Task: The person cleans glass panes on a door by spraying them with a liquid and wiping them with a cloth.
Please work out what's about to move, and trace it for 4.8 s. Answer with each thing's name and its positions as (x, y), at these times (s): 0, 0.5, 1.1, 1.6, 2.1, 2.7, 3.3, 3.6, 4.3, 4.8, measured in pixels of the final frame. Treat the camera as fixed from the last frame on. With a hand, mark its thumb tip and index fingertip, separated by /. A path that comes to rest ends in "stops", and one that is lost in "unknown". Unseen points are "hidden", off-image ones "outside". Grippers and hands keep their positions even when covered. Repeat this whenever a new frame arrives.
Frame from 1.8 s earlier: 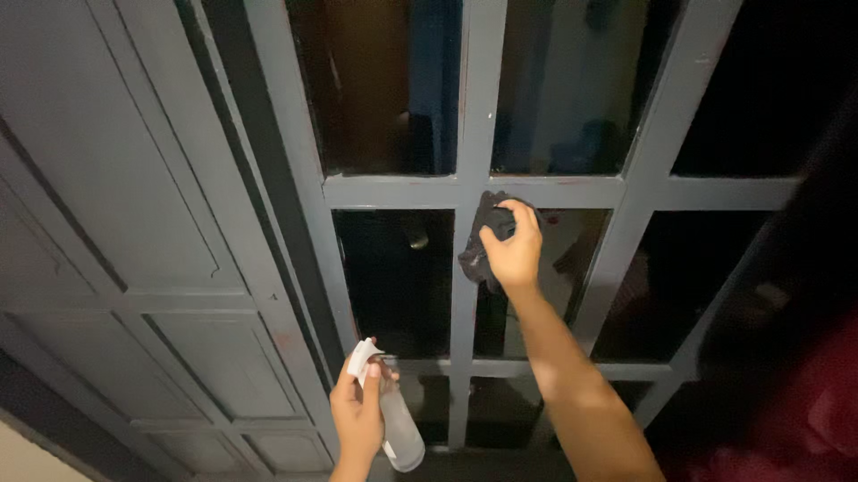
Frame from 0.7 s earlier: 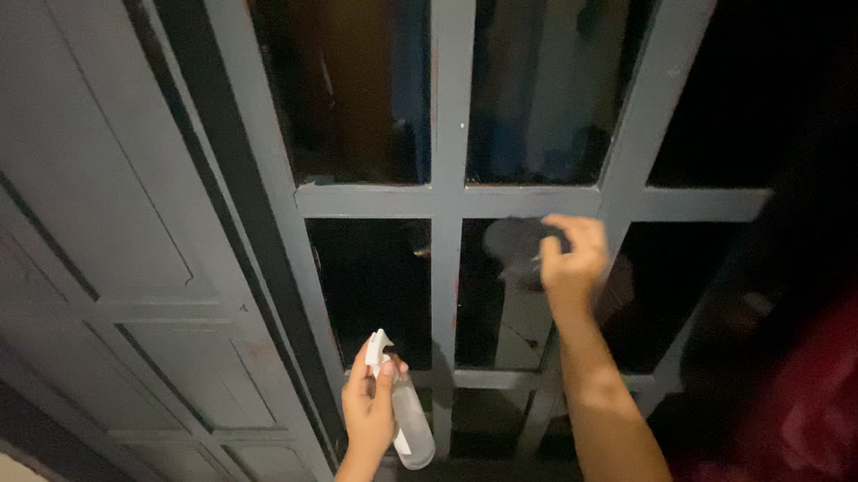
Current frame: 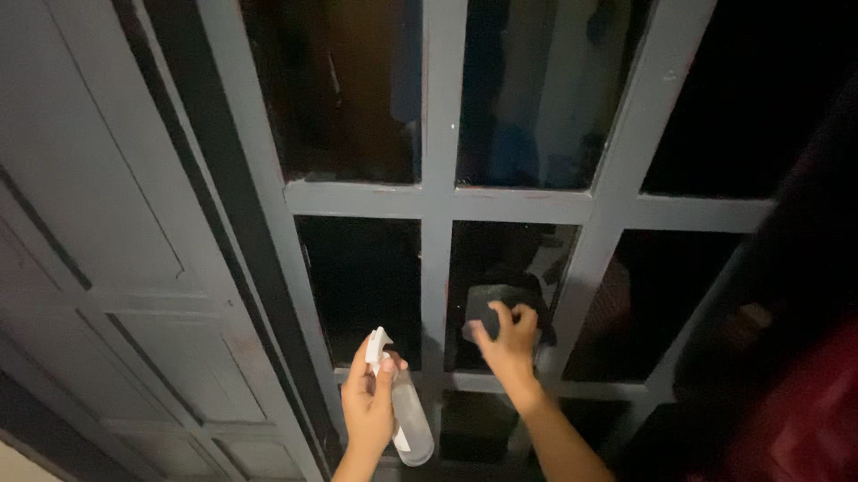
clear spray bottle with white trigger: (404, 404) (389, 401) (334, 417) (305, 425) (333, 416) (271, 432) (323, 422) (323, 419) (325, 425) (331, 424)
dark gray cloth: (501, 315) (524, 245) (500, 387) (449, 375) (419, 379) (418, 373) (435, 339) (445, 210) (457, 215) (474, 127)
left hand: (389, 361)/(380, 333) (374, 361)/(366, 334) (319, 376)/(314, 348) (285, 385)/(280, 359) (317, 377)/(311, 349) (248, 392)/(244, 368) (309, 380)/(304, 355) (309, 377)/(304, 351) (310, 382)/(302, 356) (318, 380)/(312, 355)
right hand: (477, 335)/(493, 306) (516, 258)/(527, 231) (492, 392)/(495, 371) (433, 395)/(432, 371) (409, 407)/(399, 388) (402, 398)/(402, 369) (441, 320)/(441, 305) (450, 208)/(462, 180) (449, 244)/(422, 218) (473, 163)/(459, 116)

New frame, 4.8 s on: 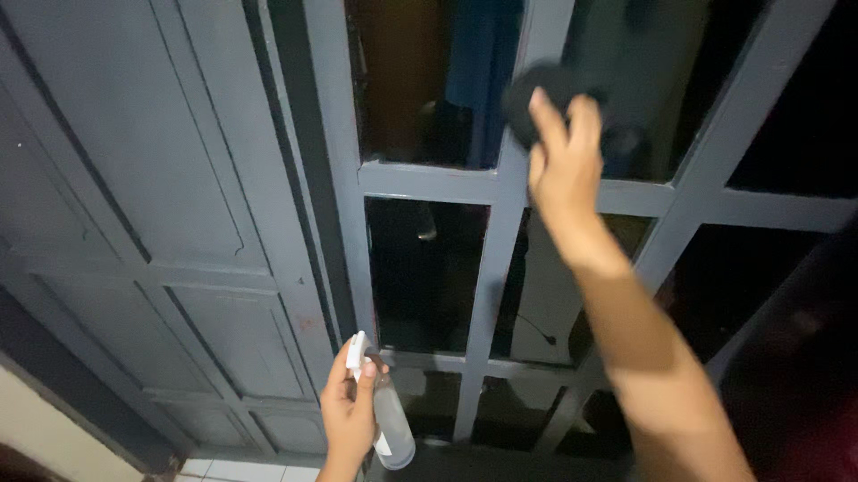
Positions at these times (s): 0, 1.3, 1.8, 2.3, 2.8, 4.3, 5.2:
clear spray bottle with white trigger: (385, 408) (447, 368) (546, 225) (614, 171) (589, 196) (363, 329) (376, 340)
dark gray cloth: (548, 110) (575, 161) (607, 144) (637, 138) (660, 117) outside (649, 52)
left hand: (372, 364)/(363, 339) (431, 321)/(425, 298) (540, 168)/(533, 126) (664, 108)/(639, 65) (617, 136)/(592, 99) (356, 321)/(371, 293) (373, 328)/(377, 301)
right hand: (541, 149)/(536, 98) (565, 196)/(549, 160) (586, 183)/(588, 135) (610, 175)/(627, 126) (630, 161)/(649, 105) outside (647, 55)/(606, 20)

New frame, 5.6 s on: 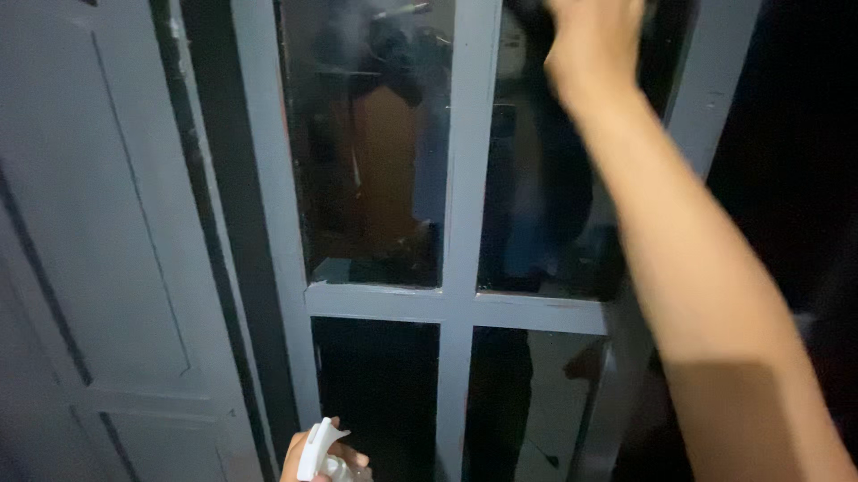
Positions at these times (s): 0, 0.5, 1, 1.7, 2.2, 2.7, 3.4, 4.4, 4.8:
clear spray bottle with white trigger: (334, 465) (354, 461) (343, 447) (360, 450) (352, 460) outside outside outside outside
dark gray cloth: (545, 215) (521, 229) (586, 72) (559, 281) (586, 120) (521, 225) (528, 296) (584, 343) (508, 394)
left hand: (324, 449)/(338, 417) (346, 452)/(355, 418) (347, 432)/(358, 409) (370, 436)/(378, 411) (359, 447)/(367, 418) (344, 474)/(349, 441) outside/(311, 462) outside/(320, 472) outside/(295, 479)
right hand: (578, 33)/(549, 3) (522, 270)/(491, 229) (584, 117)/(549, 68) (565, 318)/(537, 274) (576, 144)/(543, 101) (530, 258)/(495, 222) (528, 327)/(501, 291) (562, 364)/(577, 330) (512, 419)/(493, 378)

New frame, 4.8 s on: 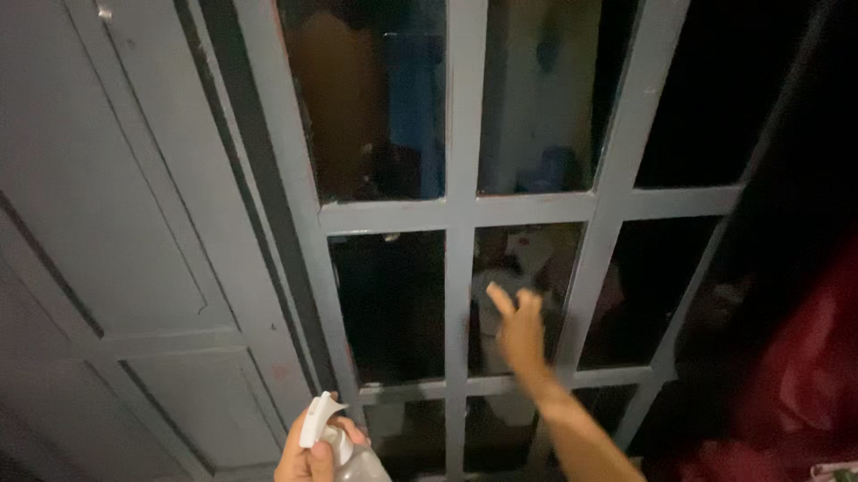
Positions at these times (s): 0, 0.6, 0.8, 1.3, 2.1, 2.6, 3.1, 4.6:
clear spray bottle with white trigger: (347, 454) (350, 480) (370, 478) (384, 475) (400, 465) (408, 465) (407, 467) (401, 464)
dark gray cloth: (507, 299) (504, 270) (501, 324) (512, 261) (485, 269) (477, 330) (479, 276) (517, 331)
left hand: (322, 434)/(328, 399) (310, 448)/(324, 406) (331, 444)/(342, 406) (349, 448)/(352, 411) (373, 427)/(367, 403) (374, 440)/(371, 407) (368, 443)/(372, 409) (364, 440)/(368, 402)
right hand: (511, 320)/(492, 287) (496, 296)/(480, 262) (505, 346)/(476, 316) (492, 276)/(480, 245) (479, 294)/(461, 267) (474, 352)/(445, 327) (472, 303)/(456, 272) (510, 356)/(497, 328)

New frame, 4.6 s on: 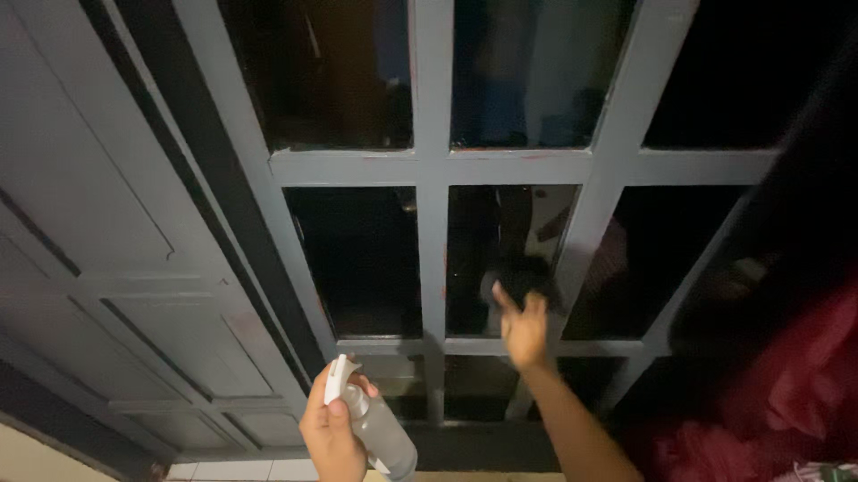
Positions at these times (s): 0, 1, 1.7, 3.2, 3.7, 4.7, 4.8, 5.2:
clear spray bottle with white trigger: (374, 424) (371, 423) (369, 421) (380, 419) (382, 413) (400, 410) (404, 411) (417, 406)
dark gray cloth: (517, 291) (494, 316) (500, 233) (482, 278) (524, 247) (540, 266) (532, 291) (547, 292)
left hand: (335, 401)/(347, 360) (334, 397)/(346, 358) (336, 391)/(346, 355) (345, 388)/(357, 353) (349, 386)/(361, 350) (369, 379)/(377, 347) (372, 378)/(382, 345) (390, 371)/(398, 340)
right hand: (509, 315)/(497, 287) (494, 339)/(468, 312) (484, 256)/(469, 223) (478, 306)/(464, 277) (505, 279)/(504, 246) (519, 294)/(526, 260) (516, 316)/(519, 285) (541, 321)/(540, 285)

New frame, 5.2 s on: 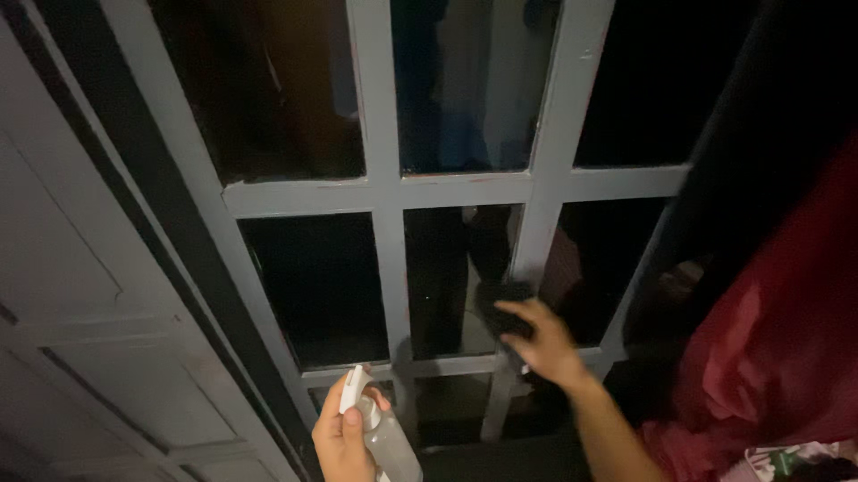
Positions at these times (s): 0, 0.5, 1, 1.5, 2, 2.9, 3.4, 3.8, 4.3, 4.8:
clear spray bottle with white trigger: (382, 436) (353, 442) (321, 456) (384, 461) (451, 452) (483, 450) (495, 425) (554, 240) (595, 82) (564, 180)
dark gray cloth: (507, 311) (754, 298) (761, 310) (661, 379) (759, 345) (718, 331) (703, 194) (703, 144) (729, 149) (692, 150)
dark red curtain: (771, 328) (742, 376) (745, 367) (853, 307) outside outside outside stops
left hand: (353, 402)/(362, 369) (324, 404)/(340, 372) (286, 414)/(315, 379) (362, 415)/(382, 383) (428, 408)/(433, 378) (461, 402)/(461, 372) (476, 381)/(471, 347) (570, 182)/(556, 157) outside (606, 89)/(578, 95)
right hand: (503, 339)/(499, 304) (760, 304)/(767, 290) (784, 294)/(778, 279) (695, 410)/(660, 392) (759, 387)/(763, 379) (700, 330)/(700, 330) (726, 184)/(718, 165) (724, 131)/(736, 98) (751, 140)/(760, 102) (715, 139)/(720, 102)

